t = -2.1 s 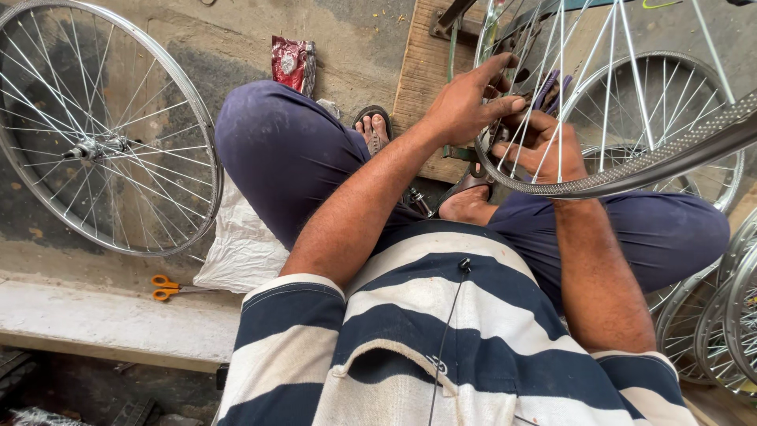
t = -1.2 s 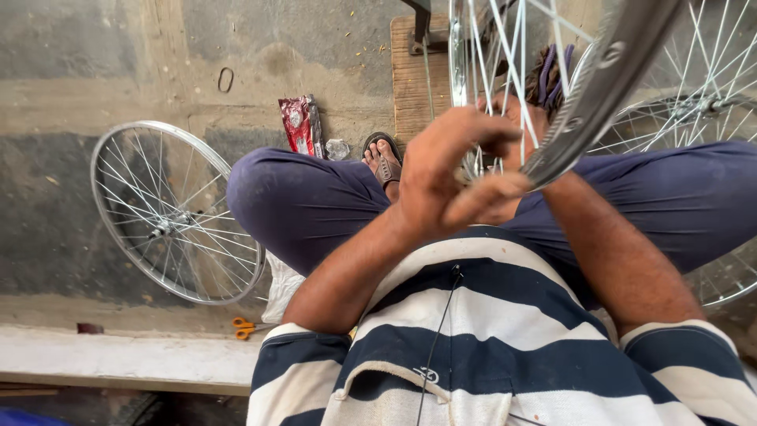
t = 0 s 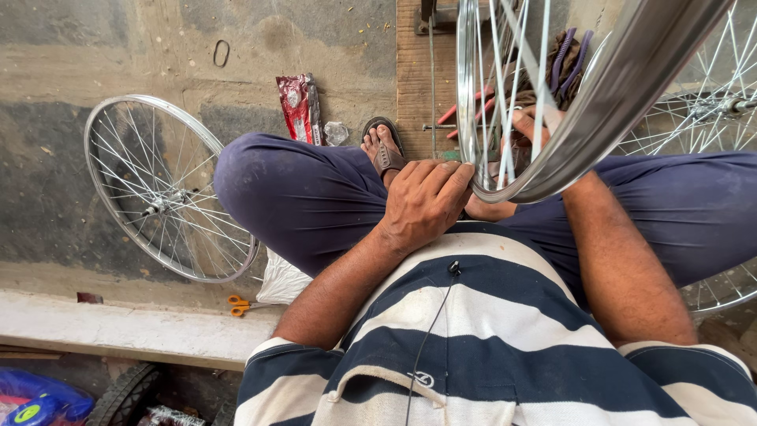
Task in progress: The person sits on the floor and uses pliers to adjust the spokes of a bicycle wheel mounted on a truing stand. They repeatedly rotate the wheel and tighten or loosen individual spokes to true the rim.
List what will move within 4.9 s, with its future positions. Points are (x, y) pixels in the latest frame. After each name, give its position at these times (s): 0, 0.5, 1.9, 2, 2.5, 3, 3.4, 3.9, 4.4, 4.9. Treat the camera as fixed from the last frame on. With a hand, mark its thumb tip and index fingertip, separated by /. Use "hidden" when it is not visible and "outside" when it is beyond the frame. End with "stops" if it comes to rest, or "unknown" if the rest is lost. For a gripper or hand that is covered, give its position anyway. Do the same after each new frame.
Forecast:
silver spoked bicycle wheel: (562, 59) (567, 60) (565, 53) (557, 51) (556, 3) outside stops
red-handled pliers: (471, 110) (471, 110) (471, 110) (471, 110) (471, 110) (471, 110) (471, 110) (471, 110) (553, 72) (570, 354)
left hand: (470, 186)/(469, 165) (478, 190)/(474, 168) (467, 182)/(470, 163) (467, 179)/(468, 160) (462, 187)/(469, 159) (410, 66)/(405, 32) (389, 76)/(413, 28) (391, 67)/(396, 43) (406, 74)/(414, 52) outside/(519, 383)
right hand: (516, 117)/(512, 127) (510, 116)/(504, 124) (520, 98)/(497, 105) (522, 95)/(510, 114) (512, 107)/(514, 105) (500, 93)/(504, 87) (489, 94)/(466, 107) (464, 85)/(448, 109) (584, 38)/(586, 34) (605, 364)/(643, 333)

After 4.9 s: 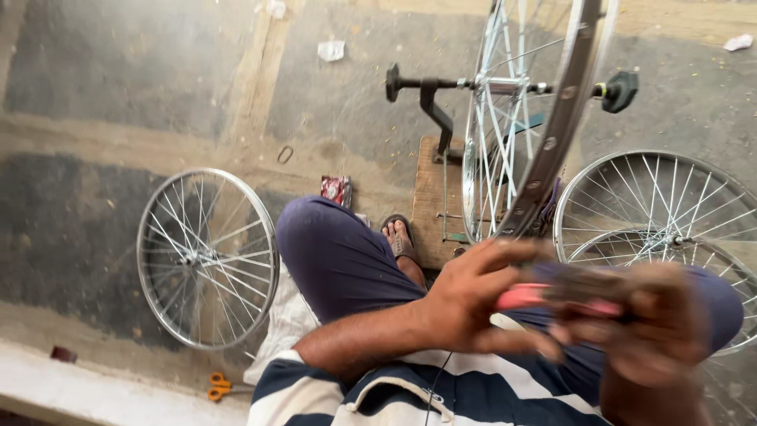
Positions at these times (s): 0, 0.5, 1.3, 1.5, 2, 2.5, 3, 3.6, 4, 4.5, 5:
red-handled pliers: (562, 293) (442, 151) (457, 129) (459, 126) (444, 133) (451, 130) (452, 133) (449, 130) (446, 133) (440, 135) (447, 132)
purple-handled pliers: (551, 199) (551, 199) (549, 194) (548, 192) (547, 189) (546, 189) (538, 189) (544, 194) (562, 191) (556, 235) (533, 172)
left hand: (529, 321)/(528, 288) (460, 183)/(446, 176) (469, 162)/(458, 156) (472, 162)/(457, 146) (466, 155)/(458, 130) (463, 164)/(460, 135) (464, 166)/(455, 146) (461, 165)/(448, 133) (458, 166)/(449, 135) (453, 165)/(448, 134) (462, 166)/(453, 142)
right hand: (588, 313)/(608, 276) (551, 192)/(557, 188) (498, 215)/(509, 204) (499, 218)/(507, 209) (527, 206)/(536, 201) (531, 210)/(552, 195) (537, 207)/(550, 205) (553, 190)/(566, 195) (635, 176)/(628, 181) (565, 215)/(554, 213) (513, 202)/(515, 178)

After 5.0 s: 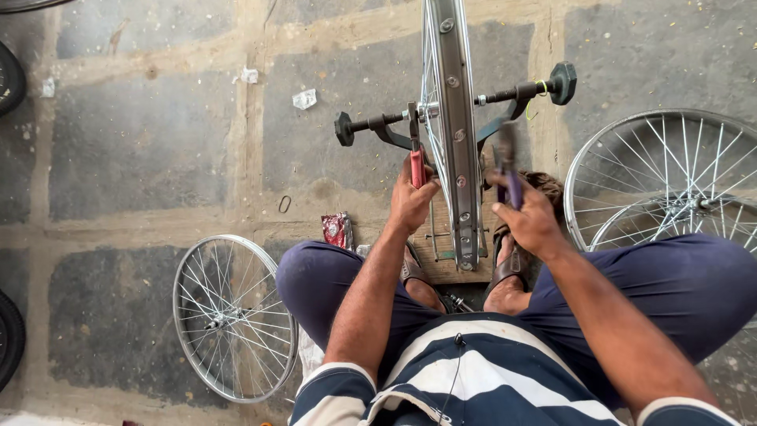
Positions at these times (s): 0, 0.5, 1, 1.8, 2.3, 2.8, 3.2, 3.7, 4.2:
red-handled pliers: (415, 154) (418, 155) (418, 154) (418, 155) (419, 156) (418, 158) (395, 239) (590, 298) (551, 185)
purple-handled pliers: (509, 172) hidden hidden hidden hidden (499, 196) (541, 218) (637, 245) (575, 159)
left hand: (437, 183)/(425, 161) (440, 185)/(427, 162) (440, 185)/(429, 165) (438, 183)/(432, 171) (438, 183)/(430, 164) (439, 183)/(431, 166) (419, 252)/(402, 222) (571, 353)/(549, 265) (481, 241)/(466, 203)
right hand: (495, 207)/(492, 182) (477, 165)/(469, 149) (471, 168)/(473, 151) (476, 176)/(472, 155) (478, 174)/(477, 180) (482, 188)/(477, 197) (502, 257)/(504, 242) (617, 306)/(569, 269) (557, 150)/(556, 158)

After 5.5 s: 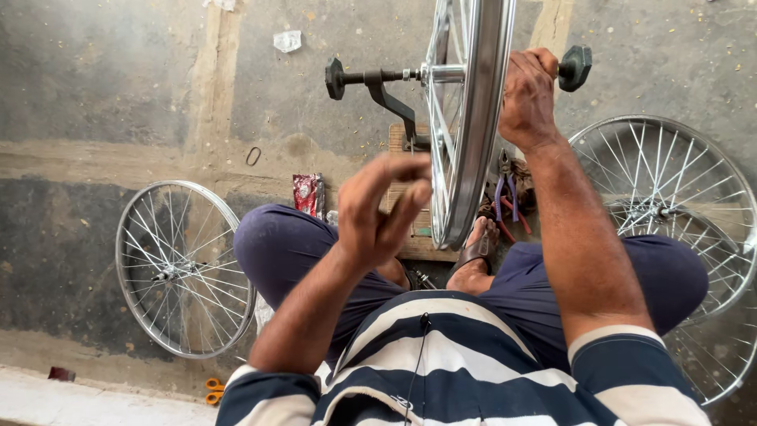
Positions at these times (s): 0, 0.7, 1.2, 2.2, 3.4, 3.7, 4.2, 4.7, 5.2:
red-handled pliers: (511, 213) (511, 213) (511, 213) (511, 213) (505, 181) (502, 187) (496, 205) (583, 198) (534, 304)
purple-handled pliers: (506, 186) (506, 186) (506, 186) (506, 186) (506, 175) (507, 177) (509, 175) (633, 168) (604, 219)
left hand: (425, 190)/(427, 166) (425, 223)/(462, 190) (414, 208)/(409, 202) (431, 203)/(426, 190) (409, 228)/(401, 212) (406, 230)/(401, 215) (407, 227)/(403, 212) (441, 294)/(426, 267) (496, 356)/(488, 324)
right hand: (498, 68)/(492, 81) (491, 70)/(496, 84) (491, 74)/(500, 88) (496, 72)/(501, 87) (497, 193)/(512, 187) (498, 195)/(512, 189) (501, 184)/(510, 190) (607, 211)/(617, 201) (599, 312)/(584, 285)

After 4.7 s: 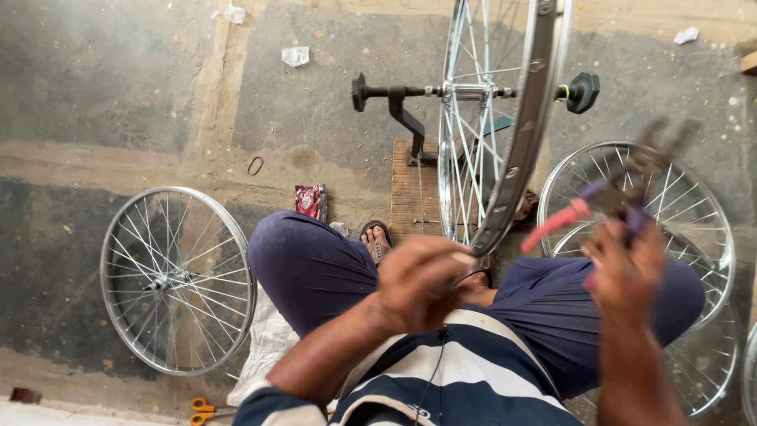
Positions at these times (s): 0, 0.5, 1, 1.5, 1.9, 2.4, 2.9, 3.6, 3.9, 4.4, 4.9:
red-handled pliers: (585, 211) (548, 307) (403, 171) (427, 158) (426, 146) (426, 133) (430, 131) (432, 132) (433, 134) stops
purple-handled pliers: (633, 183) (618, 225) (615, 252) (563, 240) (547, 238) (527, 227) (505, 181) (506, 160) (505, 172) (503, 188) (501, 198)
left hand: (472, 289)/(462, 261) (529, 347)/(520, 316) (430, 192)/(417, 192) (450, 172)/(432, 180) (447, 161)/(432, 173) (439, 158)/(410, 128) (430, 160)/(413, 122) (428, 162)/(411, 125) (427, 163)/(415, 126) (431, 160)/(421, 132) (425, 167)/(414, 139)
right hand: (608, 223)/(616, 214) (621, 306)/(604, 283) (581, 290)/(605, 233) (539, 280)/(545, 230) (527, 278)/(527, 232) (506, 251)/(504, 211) (480, 177)/(469, 165) (476, 168)/(470, 153) (475, 170)/(467, 158) (470, 168)/(471, 150) (480, 197)/(479, 201)

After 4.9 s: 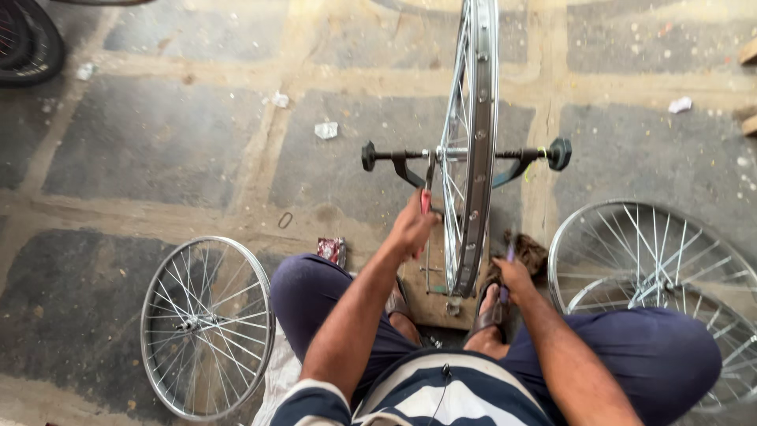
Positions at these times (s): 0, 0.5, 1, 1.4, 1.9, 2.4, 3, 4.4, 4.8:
silver spoked bicycle wheel: (471, 151) (471, 151) (471, 151) (471, 151) (468, 151) (470, 155) (475, 162) (501, 243) (503, 242)
red-handled pliers: (427, 192) (414, 268) (557, 344) (545, 255) (573, 292) hidden hidden hidden hidden
purple-handled pliers: (510, 254) (504, 270) stops
left hand: (432, 221)/(423, 197) (425, 280)/(414, 250) (543, 339)/(543, 278) (497, 303)/(468, 241) (498, 237)/(472, 168) (436, 311)/(433, 292) (449, 146)/(436, 117) (445, 313)/(445, 294) (447, 307)/(449, 287)
right hand: (492, 254)/(492, 259) (522, 252)/(527, 233) (570, 338)/(573, 302) (555, 208)/(560, 207) (511, 208)/(521, 197) (493, 161)/(494, 156) (496, 168)/(496, 174) unknown

